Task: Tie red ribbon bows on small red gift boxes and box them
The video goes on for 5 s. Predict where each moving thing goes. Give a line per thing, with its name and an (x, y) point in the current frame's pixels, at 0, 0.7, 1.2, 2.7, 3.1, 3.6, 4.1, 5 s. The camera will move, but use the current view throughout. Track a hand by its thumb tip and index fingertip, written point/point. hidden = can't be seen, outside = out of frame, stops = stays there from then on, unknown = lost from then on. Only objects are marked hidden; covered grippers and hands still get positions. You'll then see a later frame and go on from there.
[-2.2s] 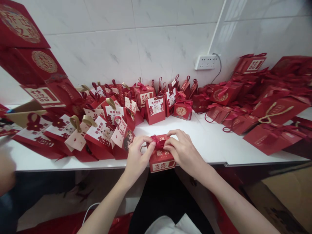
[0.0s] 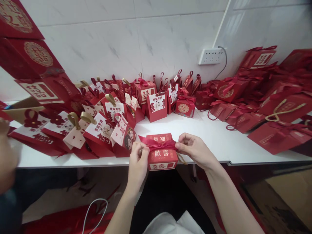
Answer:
left hand: (146, 146)/(147, 153) (154, 139)/(157, 139) (160, 143)/(166, 145) (150, 149)/(149, 139) (147, 142)/(143, 150) (150, 147)/(145, 157) (148, 148)/(142, 158) (149, 151)/(158, 144)
right hand: (174, 147)/(180, 143) (176, 138)/(176, 141) (174, 144)/(173, 143) (172, 140)/(176, 152) (172, 140)/(179, 151) (173, 138)/(180, 148) (173, 138)/(181, 148) (151, 136)/(155, 139)

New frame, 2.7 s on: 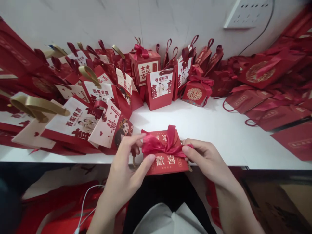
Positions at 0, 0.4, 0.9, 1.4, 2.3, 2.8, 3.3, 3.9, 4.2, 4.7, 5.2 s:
left hand: (148, 154)/(147, 140) (143, 147)/(138, 157) (148, 153)/(141, 166) (146, 154)/(137, 167) (147, 157)/(160, 149) (148, 158)/(163, 149) (149, 159)/(168, 150) (149, 156)/(167, 140) stops
right hand: (181, 145)/(185, 160) (181, 145)/(189, 161) (182, 142)/(190, 154) (181, 140)/(191, 153) (150, 135)/(155, 140) (168, 119)/(171, 121) (171, 125)/(175, 127) (178, 168)/(174, 167) (191, 159)/(176, 155) (184, 147)/(189, 154) (177, 136)/(187, 148)

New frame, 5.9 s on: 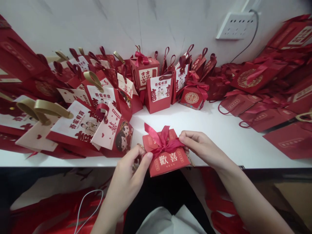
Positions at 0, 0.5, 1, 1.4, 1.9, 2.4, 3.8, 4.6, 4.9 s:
small red gift box with ribbon bow: (165, 152) (166, 153) (167, 149) (164, 145) (167, 154) (170, 156) (174, 162) (174, 160) (175, 158)
left hand: (150, 154)/(143, 166) (148, 152)/(142, 165) (158, 160)/(146, 144) (137, 135)/(135, 127) (150, 144)/(149, 132) (152, 161)/(145, 172) (170, 150)/(174, 148) (175, 151)/(172, 148) (175, 151)/(173, 148)
right hand: (177, 136)/(185, 148) (180, 137)/(186, 147) (197, 127)/(182, 129) (220, 152)/(201, 163) (180, 171)/(183, 148) (172, 174)/(183, 131) (194, 170)/(193, 184) (182, 181)/(169, 191) (181, 188)/(175, 200)

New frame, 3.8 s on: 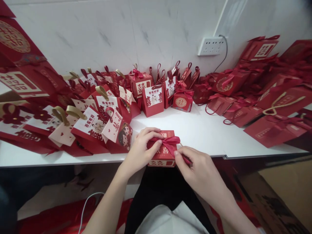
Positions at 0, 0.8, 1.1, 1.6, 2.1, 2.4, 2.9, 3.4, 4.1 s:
small red gift box with ribbon bow: (163, 148) (164, 147) (165, 147) (162, 147) (163, 146) (165, 149) (164, 153) (165, 151) (166, 154)
left hand: (160, 140)/(164, 139) (164, 140)/(162, 139) (164, 141)/(163, 139) (151, 148)/(147, 148) (154, 150)/(152, 150) (153, 156)/(143, 168) (152, 164)/(142, 162) (166, 156)/(149, 137) (165, 152)/(148, 139)
right hand: (177, 151)/(177, 162) (167, 159)/(160, 171) (169, 169)/(167, 181) (182, 160)/(181, 140) (170, 164)/(169, 123) (168, 166)/(172, 129) (172, 168)/(173, 134) (176, 167)/(181, 164) (192, 163)/(193, 173)

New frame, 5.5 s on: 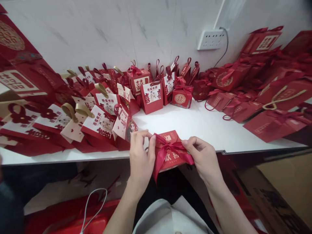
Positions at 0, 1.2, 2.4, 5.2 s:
left hand: (151, 139)/(151, 140) (150, 150)/(151, 156) outside (177, 164)/(183, 159)

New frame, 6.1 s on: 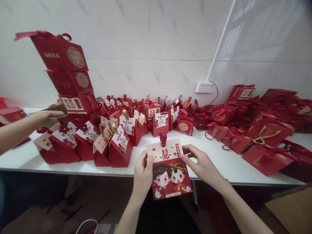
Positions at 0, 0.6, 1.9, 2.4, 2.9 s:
red and cream gift pouch with cartoon couple: (169, 170) (189, 177) hidden outside hidden
left hand: (151, 153)/(154, 160) (215, 202)/(217, 190) (266, 203)/(257, 176) outside unknown
right hand: (180, 154)/(179, 151) (210, 172)/(197, 177) unknown

